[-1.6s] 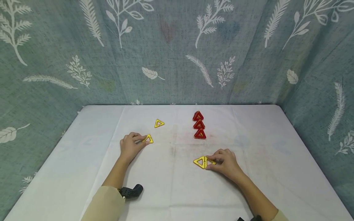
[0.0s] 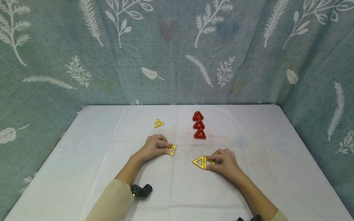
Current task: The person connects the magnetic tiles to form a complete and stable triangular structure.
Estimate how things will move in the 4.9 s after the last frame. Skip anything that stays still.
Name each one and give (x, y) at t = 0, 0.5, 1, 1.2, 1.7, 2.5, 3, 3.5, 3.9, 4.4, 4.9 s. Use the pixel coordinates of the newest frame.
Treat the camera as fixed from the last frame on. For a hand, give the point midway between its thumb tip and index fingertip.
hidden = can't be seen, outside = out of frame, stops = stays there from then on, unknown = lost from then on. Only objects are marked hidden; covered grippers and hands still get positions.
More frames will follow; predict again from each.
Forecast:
yellow and red triangular magnetic tile: (171, 150) (179, 150) (187, 152) (190, 153) (194, 154) stops
left hand: (165, 149) (173, 149) (181, 151) (184, 152) (188, 153) (190, 157) (188, 155) (172, 143) (162, 136) (154, 125) (151, 121)

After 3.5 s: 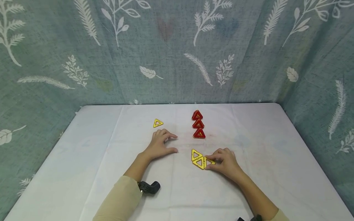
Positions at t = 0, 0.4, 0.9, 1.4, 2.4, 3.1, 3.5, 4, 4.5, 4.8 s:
yellow and red triangular magnetic tile: (158, 123) (158, 123) (158, 123) (157, 123) (161, 130) (164, 140) (169, 146) (174, 153) (180, 161) (184, 166)
left hand: (171, 143) (161, 136) (152, 125) (150, 120) (155, 128) (160, 138) (164, 143) (170, 151) (176, 158) (180, 163)

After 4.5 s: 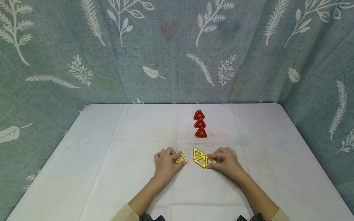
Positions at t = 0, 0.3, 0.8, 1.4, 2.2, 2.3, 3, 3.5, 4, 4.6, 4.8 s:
yellow and red triangular magnetic tile: (182, 159) (185, 164) (192, 167) (195, 166) (197, 170) stops
left hand: (178, 156) (182, 161) (189, 164) (191, 165) (188, 158) (186, 156) (189, 154) (189, 155) stops

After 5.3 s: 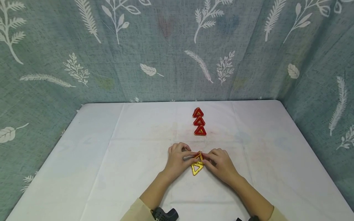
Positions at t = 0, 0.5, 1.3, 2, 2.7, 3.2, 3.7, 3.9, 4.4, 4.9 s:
yellow and red triangular magnetic tile: (196, 168) (200, 169) (205, 169) (208, 162) (208, 159) (206, 160) stops
right hand: (196, 158) (196, 157) (197, 167) (205, 163) (203, 159) (200, 160) (198, 160) stops

